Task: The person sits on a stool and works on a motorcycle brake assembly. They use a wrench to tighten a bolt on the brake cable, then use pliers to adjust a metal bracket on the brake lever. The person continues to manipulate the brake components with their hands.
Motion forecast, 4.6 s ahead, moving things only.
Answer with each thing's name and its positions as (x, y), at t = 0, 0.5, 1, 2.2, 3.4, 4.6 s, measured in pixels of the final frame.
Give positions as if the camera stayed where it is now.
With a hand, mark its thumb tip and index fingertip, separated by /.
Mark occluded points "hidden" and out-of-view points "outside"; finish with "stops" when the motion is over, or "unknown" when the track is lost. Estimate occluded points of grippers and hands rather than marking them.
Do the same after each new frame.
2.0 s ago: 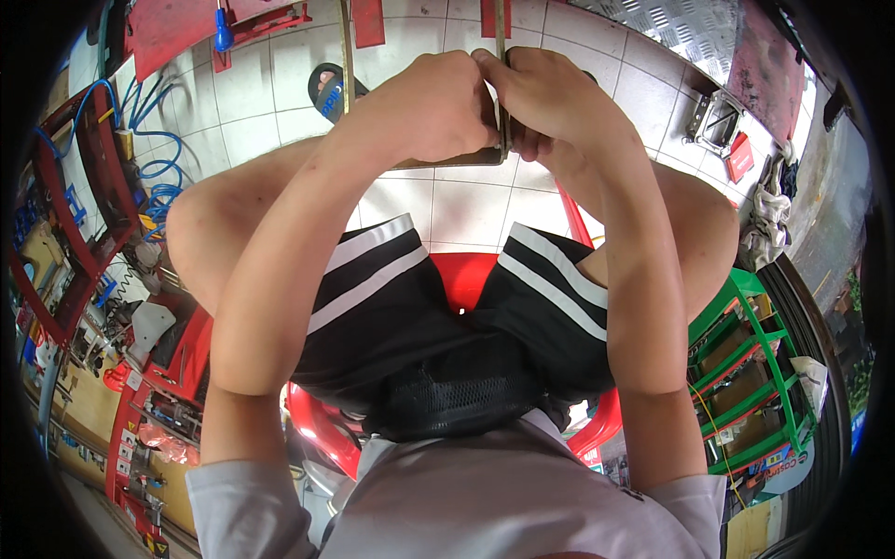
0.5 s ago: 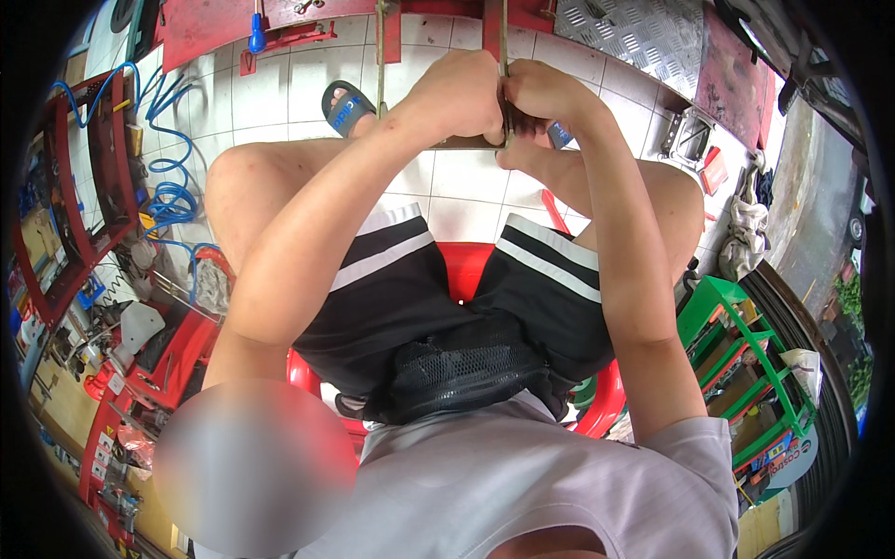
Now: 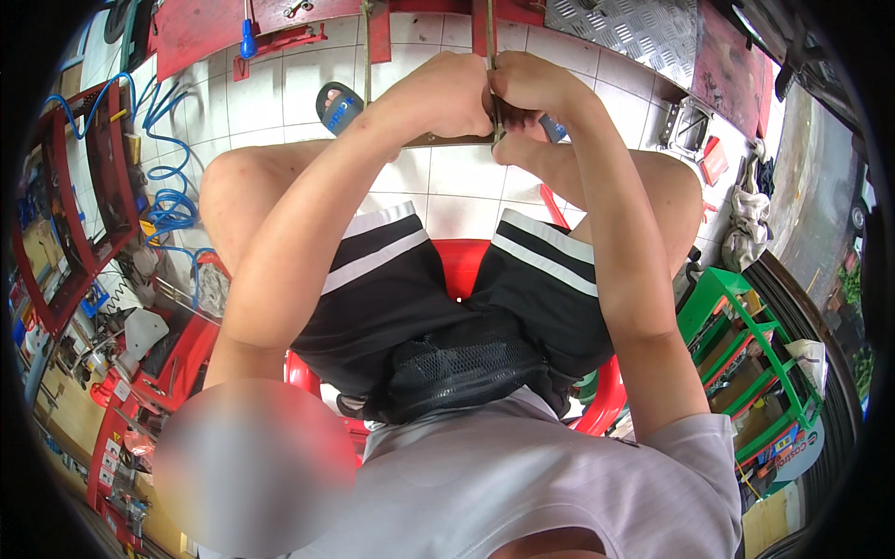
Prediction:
U-shaped metal lever frame with flat crossbar: (445, 138) (465, 137) (448, 129) (445, 89) stops
left hand: (479, 128)/(473, 119) (443, 137)/(444, 119) (441, 116)/(455, 117) unknown
right hand: (499, 107)/(499, 111) (507, 122)/(503, 103) (504, 85)/(504, 103) unknown

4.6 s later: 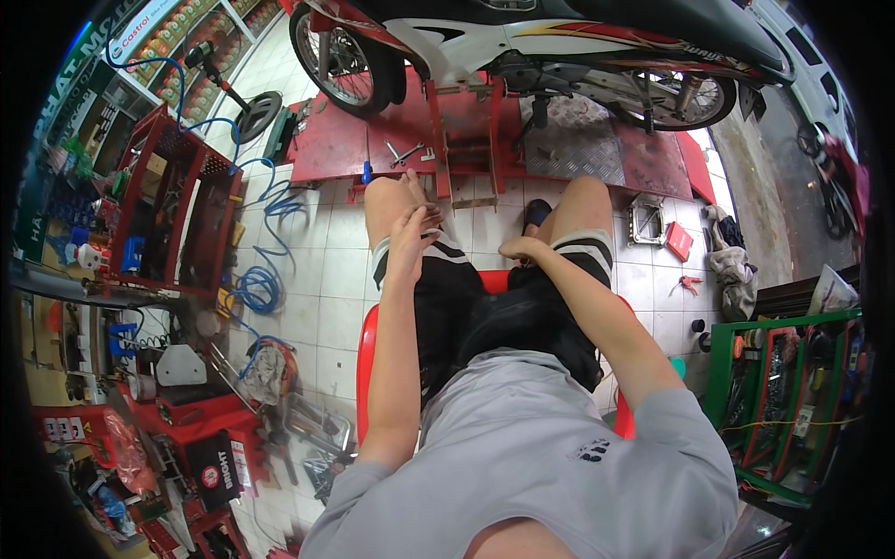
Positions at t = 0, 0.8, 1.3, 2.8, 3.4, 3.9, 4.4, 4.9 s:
left hand: (422, 206)/(435, 207) (425, 212)/(439, 211) (488, 217)/(478, 211) (479, 225)/(480, 228) (404, 191)/(400, 191) (396, 155)/(401, 161) (395, 160)/(401, 166) (391, 163)/(396, 168)
right hand: (501, 250)/(510, 253) (557, 189)/(555, 194) (523, 127)/(523, 130) (521, 148)/(522, 152) (577, 135)/(576, 138) (546, 164)/(545, 151) (543, 157)/(546, 154) (554, 165)/(556, 161)

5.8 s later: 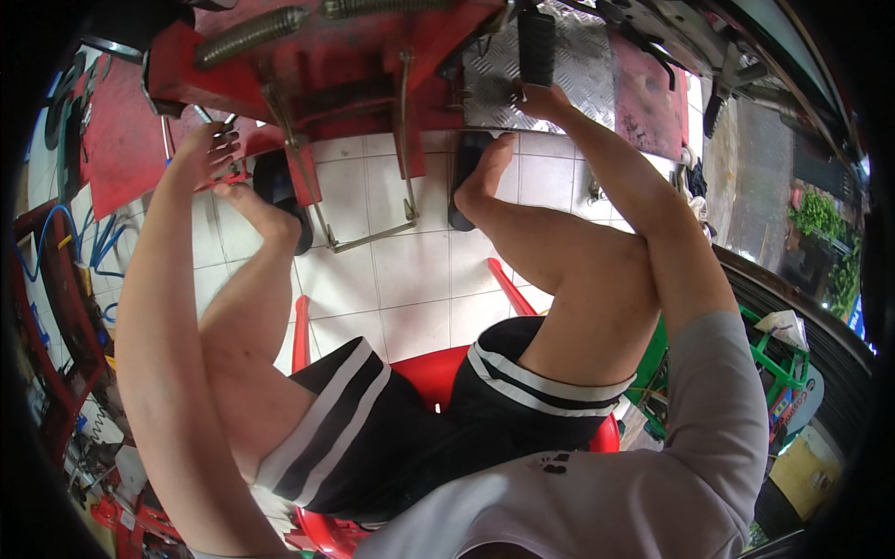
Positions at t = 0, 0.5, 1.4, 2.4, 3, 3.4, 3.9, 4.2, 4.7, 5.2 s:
small slotted grey metal bracket: (259, 122) (259, 122) (259, 122) (259, 122) (259, 122) (259, 122) (259, 122) (259, 122) (259, 121) (273, 176)
small metal bolt: hidden (531, 119) (417, 133) (428, 125) (441, 123) (446, 118) (449, 95) (455, 102) (458, 109) (417, 160)
left hand: (220, 124)/(232, 127) (327, 169)/(318, 176) (392, 130)/(397, 117) (409, 128)/(407, 115) (422, 135)/(425, 107) (430, 129)/(431, 105) (231, 139)/(227, 141) (263, 140)/(259, 130) (258, 135)/(252, 123) (266, 127)/(273, 134)
right hand: (517, 104)/(517, 92) (549, 147)/(547, 126) (456, 142)/(435, 121) (450, 138)/(442, 103) (452, 130)/(448, 99) (457, 126)/(454, 100) (464, 111)/(460, 91) (470, 114)/(461, 91) (476, 117)/(467, 97) (434, 168)/(418, 144)

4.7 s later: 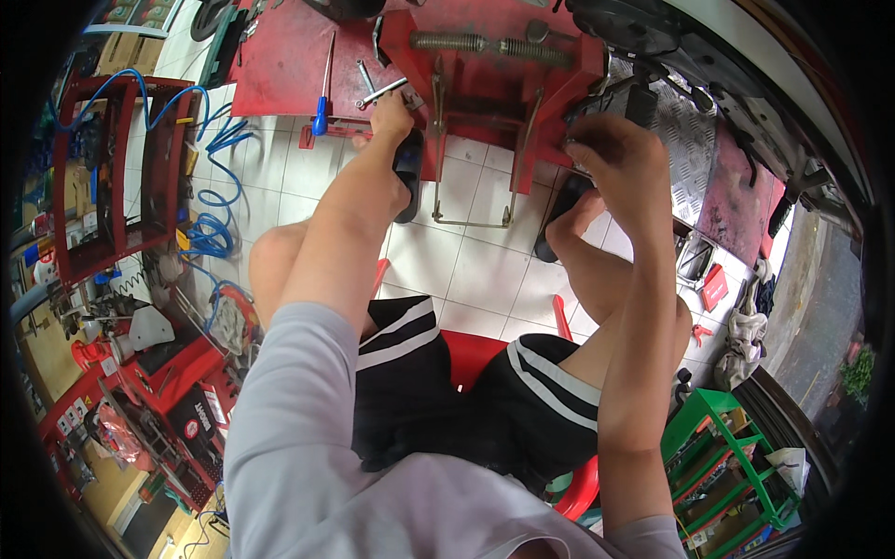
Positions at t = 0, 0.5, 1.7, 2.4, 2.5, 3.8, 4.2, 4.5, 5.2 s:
U-shaped metal lever frame with flat crossbar: (471, 224) (471, 224) (471, 224) (471, 224) (471, 224) (478, 233) (472, 250) (483, 259) (485, 254)
small slotted grey metal bracket: (414, 99) (413, 148) (423, 249) (451, 263) (456, 262) (540, 309) (433, 372) (446, 320) (439, 317)
small metal bolt: (568, 141) (530, 166) (534, 182) (521, 171) (522, 169) hidden hidden hidden hidden
left hand: (404, 111)/(403, 100) (417, 107)/(420, 114) (457, 170)/(465, 137) (496, 209)/(495, 177) (497, 210)/(497, 172) (452, 235)/(461, 228) (453, 251)/(479, 241) (454, 254)/(480, 249) (476, 263)/(486, 233)
right hand: (578, 150)/(576, 135) (539, 175)/(534, 155) (541, 190)/(540, 172) (530, 182)/(530, 163) (525, 182)/(527, 164) (534, 208)/(536, 181) (493, 290)/(493, 263) (496, 279)/(507, 256) (495, 272)/(522, 259)

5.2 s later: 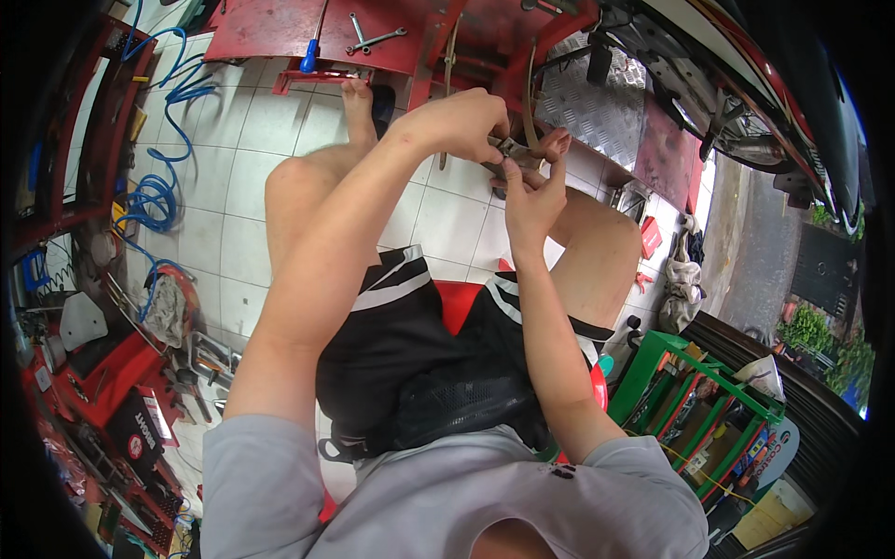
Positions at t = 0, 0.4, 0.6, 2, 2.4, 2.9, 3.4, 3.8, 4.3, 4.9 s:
U-shaped metal lever frame with flat crossbar: (496, 150) (493, 155) (495, 157) (480, 148) stops
right hand: (508, 162)/(528, 153) (507, 163)/(530, 149) (507, 163)/(527, 149) (508, 155)/(515, 145) (507, 153)/(513, 144) (508, 151)/(511, 145) (509, 157)/(508, 144) (514, 159)/(514, 145) stops

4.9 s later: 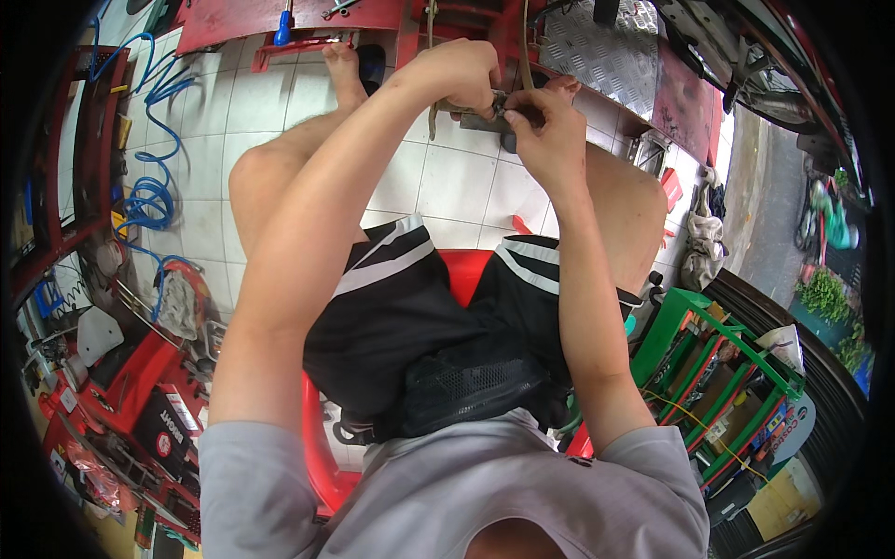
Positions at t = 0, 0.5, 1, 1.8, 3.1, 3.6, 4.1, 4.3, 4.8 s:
left hand: (482, 113)/(482, 86) (482, 110)/(483, 95) (477, 105)/(483, 98) (480, 106)/(479, 93) (477, 96)/(481, 92) (469, 95)/(477, 94) (468, 93)/(476, 95) (473, 94)/(477, 96) (478, 101)/(473, 96)
right hand: (514, 112)/(514, 101) (508, 111)/(512, 106) (503, 108)/(502, 96) (508, 107)/(511, 102) (502, 112)/(506, 100) (515, 116)/(518, 107) (506, 112)/(504, 105) (505, 112)/(503, 104) (496, 112)/(504, 107)

